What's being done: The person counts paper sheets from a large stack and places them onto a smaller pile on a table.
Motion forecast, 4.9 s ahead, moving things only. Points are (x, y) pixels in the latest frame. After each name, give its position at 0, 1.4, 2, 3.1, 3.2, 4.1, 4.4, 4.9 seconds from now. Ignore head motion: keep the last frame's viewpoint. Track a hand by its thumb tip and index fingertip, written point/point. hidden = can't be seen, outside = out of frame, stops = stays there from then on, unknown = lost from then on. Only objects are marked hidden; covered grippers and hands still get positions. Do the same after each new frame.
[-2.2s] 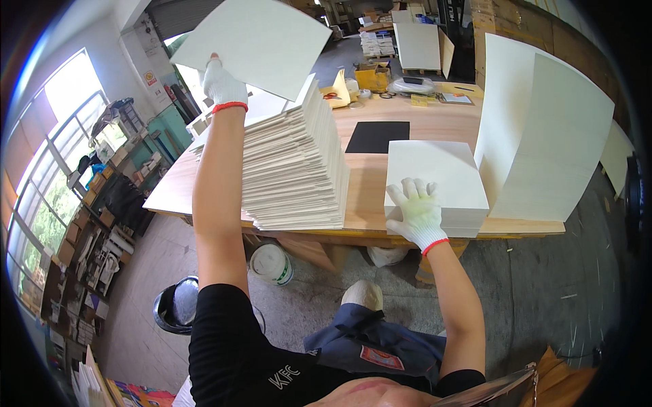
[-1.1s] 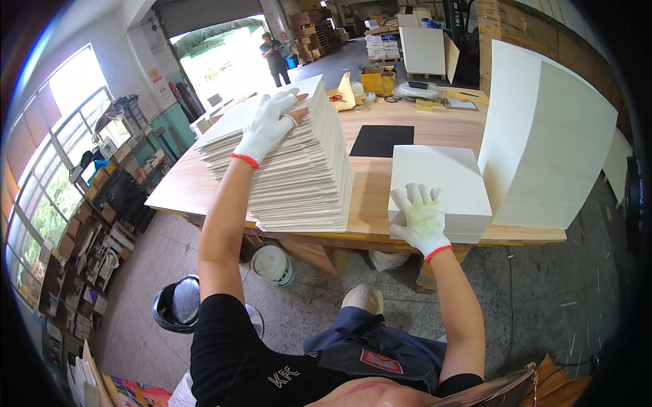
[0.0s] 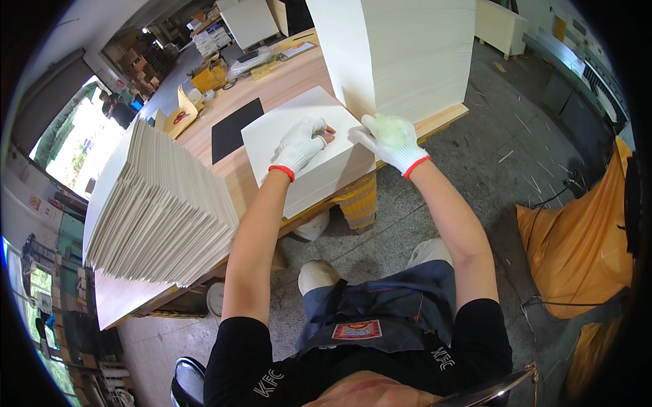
bunch of white paper sheets: (295, 127) (294, 131) (291, 132) (174, 79) (163, 80) (107, 181) stops
left hand: (326, 140)/(327, 134) (339, 149)/(337, 134) (331, 142)/(335, 116) (150, 104)/(146, 93) (132, 106)/(126, 96) (63, 233)/(65, 228) (113, 192)/(80, 188) (323, 141)/(327, 136)
right hand: (354, 133)/(370, 128) (357, 111)/(364, 129) (351, 127)/(357, 122) (266, 208)/(261, 165) (268, 208)/(263, 165) (264, 210)/(259, 169) (269, 207)/(265, 172) (354, 134)/(369, 129)

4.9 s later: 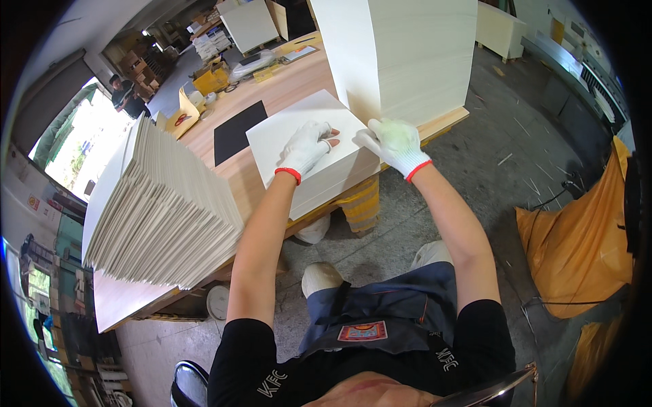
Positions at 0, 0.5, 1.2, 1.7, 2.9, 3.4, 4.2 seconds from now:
bunch of white paper sheets: (300, 130) (297, 134) (299, 133) (296, 136) (217, 113) (97, 97) (111, 168)
left hand: (329, 143)/(332, 138) (338, 148)/(343, 133) (337, 145)/(343, 131) (332, 148)/(337, 122) (217, 123)/(211, 122) (74, 112)/(68, 106) (72, 224)/(74, 218)
right hand: (360, 136)/(374, 132) (359, 112)/(365, 127) (359, 113)/(365, 130) (346, 132)/(350, 127) (273, 211)/(267, 170) stops

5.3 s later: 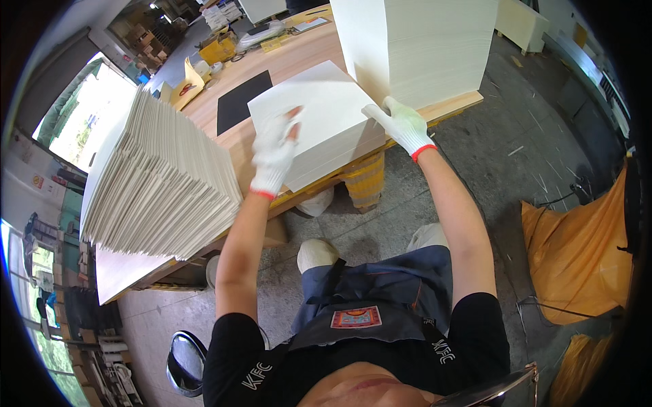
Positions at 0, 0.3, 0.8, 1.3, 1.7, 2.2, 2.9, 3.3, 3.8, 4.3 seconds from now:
bunch of white paper sheets: (309, 107) (309, 107) (301, 102) (302, 102) (302, 102) (300, 107) (206, 99) (159, 74) (84, 144) (95, 154)
left hand: (293, 129)/(288, 111) (335, 111)/(335, 106) (338, 115)/(346, 103) (345, 116)/(346, 97) (347, 123)/(349, 105) (342, 117)/(347, 90) (220, 108)/(213, 102) (142, 82)/(135, 74) (82, 155)/(77, 152) (91, 172)/(80, 178)
right hand: (364, 109)/(384, 118) (361, 102)/(377, 102) (363, 82)/(366, 97) (366, 84)/(368, 98) (367, 89)/(365, 94) (358, 109)/(360, 104) (264, 185)/(269, 139) (268, 185)/(269, 138) stops

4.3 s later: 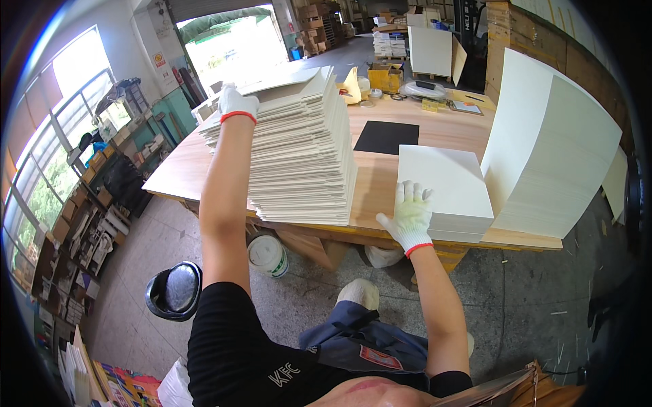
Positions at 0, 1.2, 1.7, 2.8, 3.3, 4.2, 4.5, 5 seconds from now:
bunch of white paper sheets: (267, 84) (281, 91) (281, 91) (281, 91) (281, 91) (281, 91) (281, 91) hidden
bunch of white paper sheets: hidden (439, 174) (440, 173) (438, 174) (434, 137) (366, 77) (283, 27) (279, 82)
left hand: (250, 93)/(235, 89) (464, 202)/(471, 200) (468, 210)/(473, 198) (464, 201)/(477, 184) (435, 164)/(438, 146) (356, 77)/(353, 66) (255, 35)/(249, 27) (260, 85)/(256, 83)
right hand: (382, 214)/(405, 183) (486, 192)/(491, 202) (495, 192)/(490, 205) (486, 196)/(491, 201) (419, 209)/(435, 184) (380, 218)/(401, 183) stops

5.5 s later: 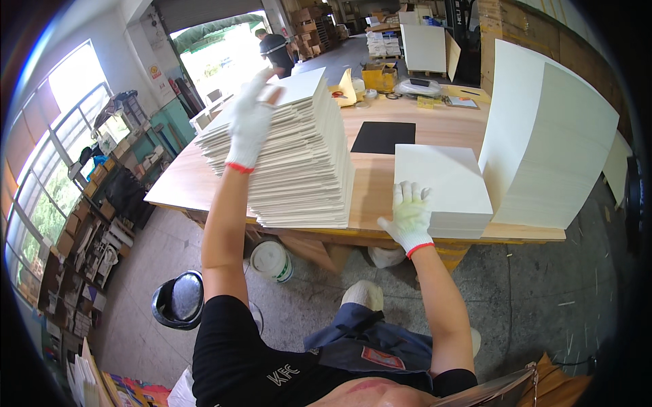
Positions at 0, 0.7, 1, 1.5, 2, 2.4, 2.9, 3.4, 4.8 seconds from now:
bunch of white paper sheets: hidden (440, 173) (440, 173) (441, 172) (441, 172) (439, 172) (440, 172) (439, 171) (252, 80)
left hand: (278, 88)/(270, 68) (422, 182)/(433, 172) (452, 195)/(458, 187) (461, 202)/(470, 193) (463, 192)/(472, 180) (461, 192)/(470, 193) (465, 207)/(468, 194) (461, 201)/(474, 184) (240, 93)/(235, 89)
right hand: (383, 218)/(401, 184) (460, 199)/(476, 197) (482, 202)/(493, 207) (490, 185)/(486, 200) (488, 193)/(489, 209) (483, 192)/(489, 198) (490, 186)/(486, 200) (488, 189)/(489, 201) (380, 218)/(395, 185)

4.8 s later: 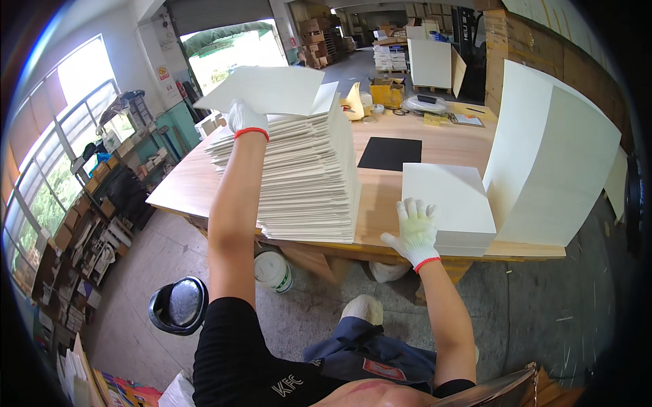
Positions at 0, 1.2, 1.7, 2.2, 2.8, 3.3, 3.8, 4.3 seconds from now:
bunch of white paper sheets: (265, 90) (266, 109) stops
bunch of white paper sheets: hidden (447, 194) (447, 189) (450, 191) (450, 191) (445, 192) (420, 139) (381, 77)
left hand: (252, 103)/(247, 98) (431, 202)/(444, 195) (465, 217)/(472, 214) (470, 224)/(477, 210) (471, 226)/(477, 213) (470, 218)/(483, 197) (420, 166)/(417, 151) (356, 81)/(352, 70)
right hand: (386, 235)/(403, 202) (483, 224)/(496, 229) (488, 205)/(490, 212) (495, 208)/(491, 217) (495, 210)/(492, 216) (479, 224)/(486, 216) (389, 237)/(409, 206) (388, 238)/(407, 204)

